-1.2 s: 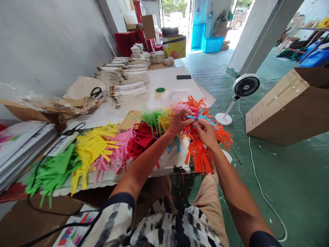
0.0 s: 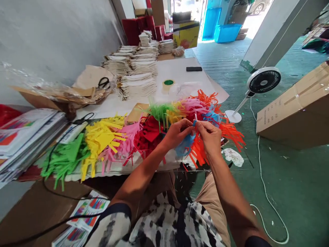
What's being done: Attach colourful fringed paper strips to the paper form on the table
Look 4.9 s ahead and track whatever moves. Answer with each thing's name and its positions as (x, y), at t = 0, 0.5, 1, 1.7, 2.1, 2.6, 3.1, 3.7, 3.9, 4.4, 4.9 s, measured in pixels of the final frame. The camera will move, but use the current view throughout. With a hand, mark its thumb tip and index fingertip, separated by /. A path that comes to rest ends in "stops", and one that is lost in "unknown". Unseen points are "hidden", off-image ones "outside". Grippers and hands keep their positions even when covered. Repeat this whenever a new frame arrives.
blue fringed paper strip: (187, 141) (182, 141) (180, 144) (182, 145) (183, 146) (182, 147) (181, 148) (179, 145) stops
left hand: (197, 127)/(193, 129) (192, 132)/(191, 130) (189, 131)/(188, 128) (186, 132)/(188, 130) (188, 133)/(190, 132) (190, 134)/(189, 132) (192, 137)/(188, 135) (185, 132)/(184, 132) (185, 131)/(184, 132) (184, 131)/(183, 132) (189, 130)/(185, 133)
right hand: (196, 123)/(194, 122) (192, 125)/(190, 126) (191, 127)/(189, 128) (191, 129)/(190, 131) (191, 131)/(190, 134) (194, 133)/(193, 136) (194, 134)/(193, 137) (191, 133)/(189, 134) stops

